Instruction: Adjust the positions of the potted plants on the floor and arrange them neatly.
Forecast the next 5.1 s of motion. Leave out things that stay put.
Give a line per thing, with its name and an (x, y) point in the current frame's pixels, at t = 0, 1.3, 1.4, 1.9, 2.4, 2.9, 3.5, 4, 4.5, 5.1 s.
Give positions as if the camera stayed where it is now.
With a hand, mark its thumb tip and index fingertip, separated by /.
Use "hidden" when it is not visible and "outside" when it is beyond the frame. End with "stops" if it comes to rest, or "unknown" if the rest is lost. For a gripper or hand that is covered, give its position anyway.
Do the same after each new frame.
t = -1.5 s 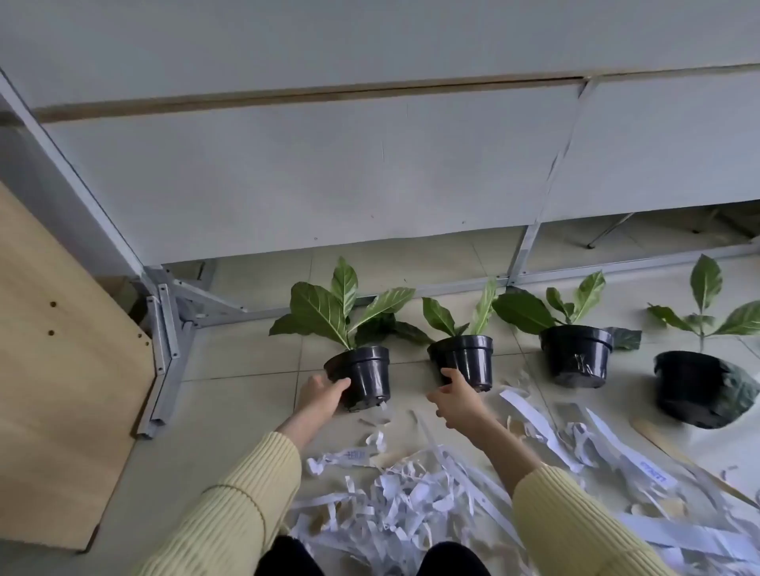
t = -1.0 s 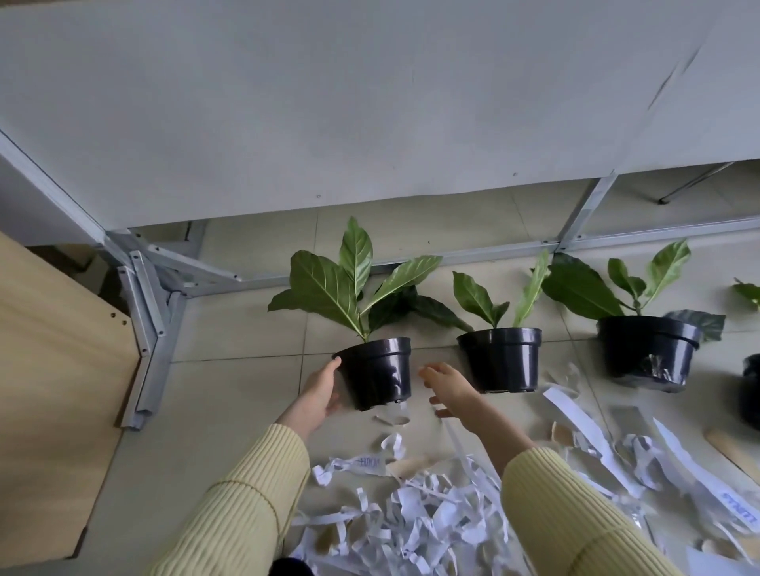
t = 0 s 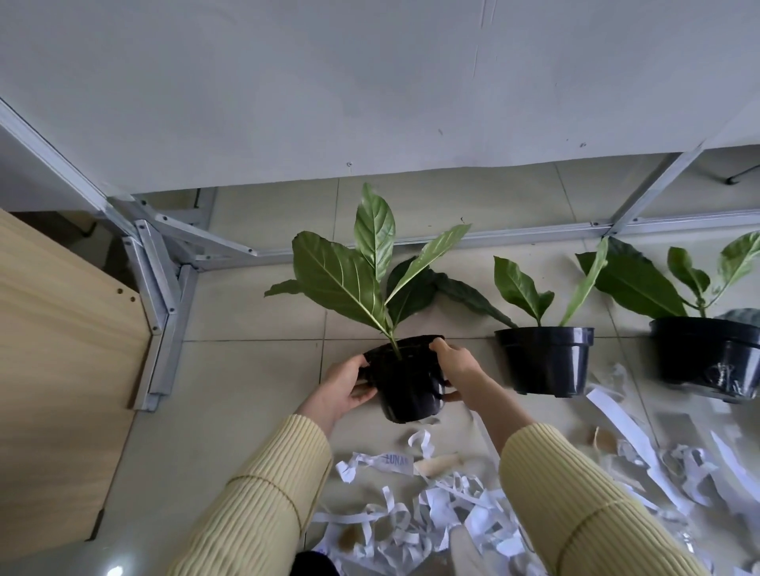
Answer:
large broad-leaved plant in black pot: (403, 362) (376, 347) stops
small plant in black pot: (545, 350) (545, 350) (545, 350) (545, 350) (544, 350) (556, 362) (545, 363) stops
left hand: (368, 364)/(372, 366) (349, 414)/(346, 413) (355, 417)/(355, 425) (505, 366)/(502, 386) (518, 319)/(511, 334) (528, 359)/(526, 353) (510, 386)/(495, 358) (555, 425)/(530, 368) outside/(696, 443) outside
right hand: (434, 344)/(429, 358) (425, 391)/(440, 362) (442, 394)/(452, 368) (614, 368)/(610, 376) (572, 314)/(578, 336) (586, 364)/(585, 346) (562, 402)/(559, 396) (629, 442)/(630, 421) outside outside

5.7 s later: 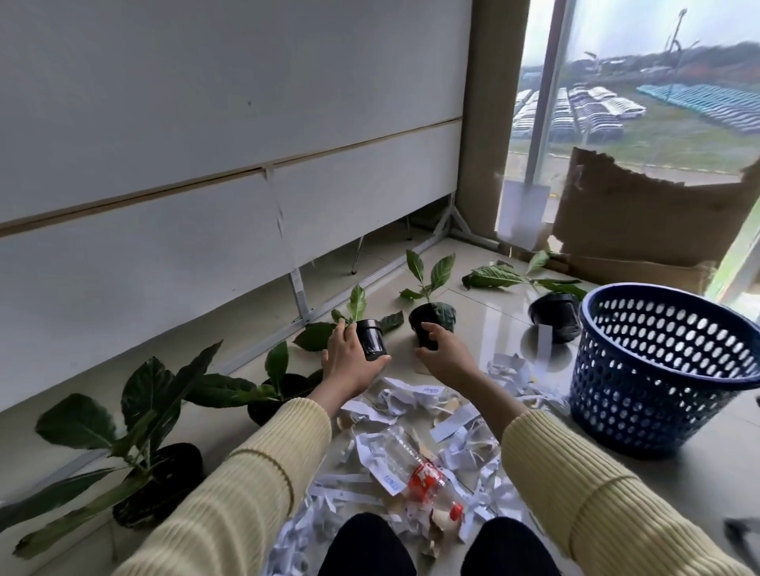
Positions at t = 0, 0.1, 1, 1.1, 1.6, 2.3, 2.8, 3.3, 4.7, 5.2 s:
medium leafy plant in black pot: (367, 334) (367, 334) (361, 338) (361, 341) (364, 345) (365, 351) stops
left hand: (388, 352)/(349, 320) (390, 340)/(351, 316) (342, 319)/(335, 332) (341, 322)/(337, 336) (346, 329)/(350, 338) (355, 367)/(352, 360) (357, 370)/(350, 373) (410, 340)/(407, 338) (421, 306)/(415, 318) (435, 333)/(423, 323)
right hand: (418, 349)/(422, 321) (421, 343)/(425, 317) (377, 318)/(384, 311) (374, 317)/(382, 312) (378, 315)/(376, 320) (388, 357)/(385, 349) (390, 361)/(387, 350) (440, 336)/(437, 333) (454, 304)/(451, 312) (456, 323)/(458, 329)

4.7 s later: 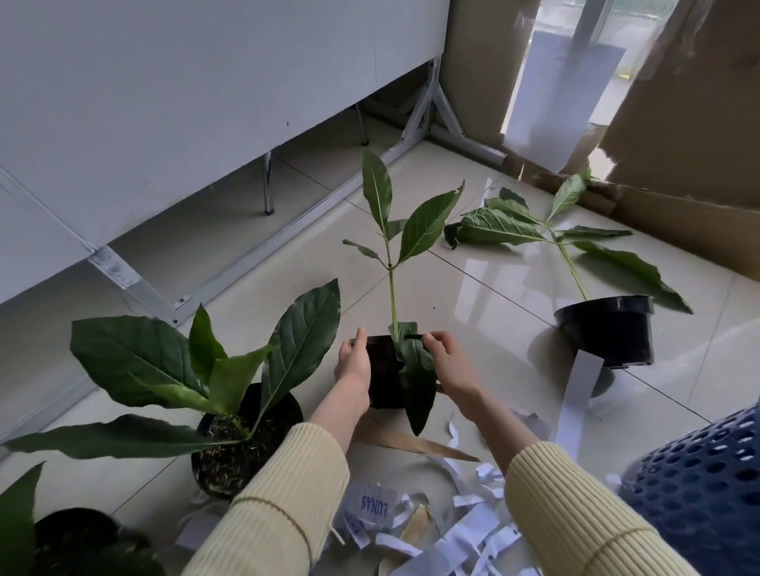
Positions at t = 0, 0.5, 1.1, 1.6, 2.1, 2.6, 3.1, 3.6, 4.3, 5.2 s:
slender potted plant with drooping leaf: (395, 356) (408, 346) stops
tall long-stemmed plant in black pot: (603, 318) (603, 318) (603, 318) (603, 318) (603, 318) (603, 318) (603, 318) (603, 318) (603, 318) (606, 336)
left hand: (362, 329)/(355, 338) (388, 381)/(368, 350) (407, 395)/(364, 354) (451, 443)/(419, 368) outside unknown
right hand: (427, 331)/(420, 339) (429, 368)/(433, 377) (439, 381)/(452, 359) (497, 432)/(518, 391) outside unknown

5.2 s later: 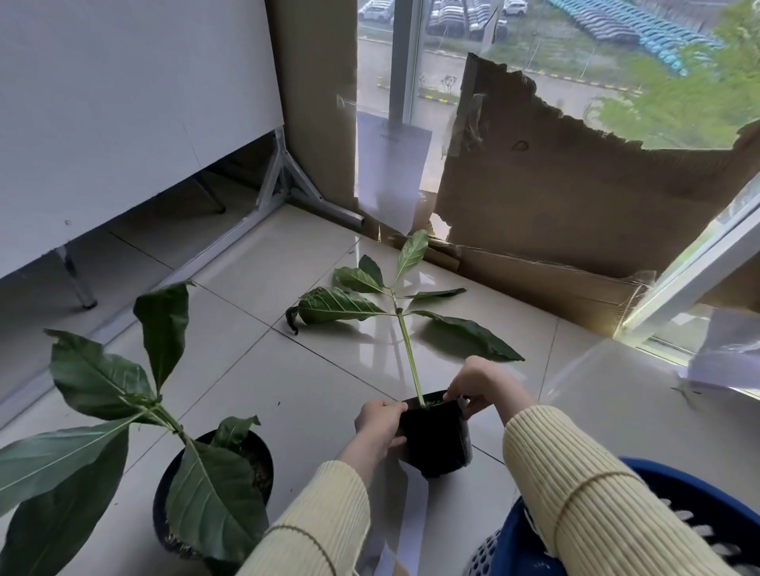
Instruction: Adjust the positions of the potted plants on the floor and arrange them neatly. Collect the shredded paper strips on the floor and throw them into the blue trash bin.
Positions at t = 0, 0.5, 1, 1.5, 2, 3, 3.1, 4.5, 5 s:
tall long-stemmed plant in black pot: (432, 422) (395, 415) (380, 422) (386, 444) (383, 451) (387, 469) stops
left hand: (405, 406)/(402, 412) (376, 430)/(367, 420) (353, 473)/(337, 446) (352, 489)/(336, 456) (360, 491)/(323, 452) outside unknown
right hand: (446, 399)/(459, 399) (429, 428)/(436, 432) (413, 431)/(423, 427) (410, 457)/(423, 448) (391, 461)/(407, 444) outside outside outside outside

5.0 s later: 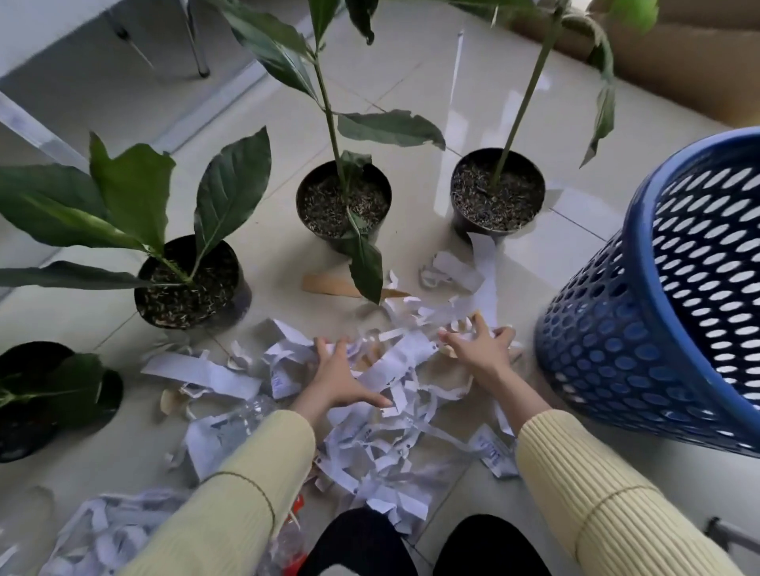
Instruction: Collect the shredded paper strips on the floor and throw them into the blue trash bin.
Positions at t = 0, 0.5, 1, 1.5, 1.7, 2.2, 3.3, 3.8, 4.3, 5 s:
large bunch of shredded paper strips: (398, 366) (405, 346) (410, 339) (502, 281) (752, 131) hidden (687, 333) stops
left hand: (393, 400)/(348, 334) (416, 405)/(401, 368) (431, 393)/(422, 371) (528, 389)/(507, 319) (719, 326)/(685, 210) outside outside (644, 264)/(661, 252) (583, 275)/(596, 246) (377, 464)/(343, 368)
right hand: (441, 328)/(470, 314) (397, 364)/(407, 355) (416, 358)/(409, 355) (488, 291)/(482, 289) (699, 160)/(666, 173) unknown

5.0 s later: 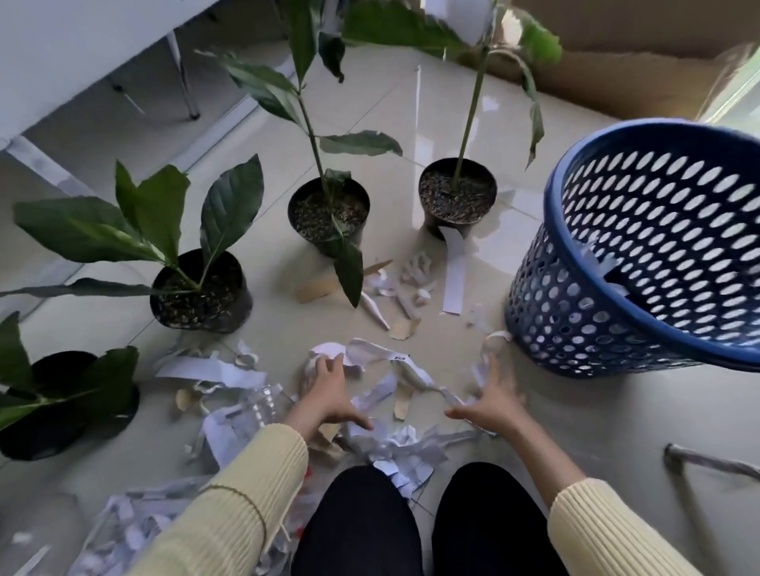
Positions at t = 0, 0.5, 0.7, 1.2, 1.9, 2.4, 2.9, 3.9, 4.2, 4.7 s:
small bunch of shredded paper strips: (398, 422) (404, 418) (399, 396) (397, 382) (474, 208) outside (755, 243) (634, 257) (599, 261) hidden
left hand: (376, 428)/(339, 354) (373, 441)/(372, 366) (392, 416)/(384, 369) (389, 385)/(398, 361) (460, 232)/(468, 174) outside (732, 254)/outside (526, 218)/(535, 185) (376, 271)/(367, 251) (350, 320)/(313, 290)
right hand: (443, 409)/(489, 358) (421, 446)/(463, 373) (405, 433)/(431, 370) (392, 381)/(401, 359) (465, 247)/(484, 188) outside (750, 277)/outside (605, 208)/(625, 160) (440, 276)/(446, 238) (427, 291)/(454, 262)

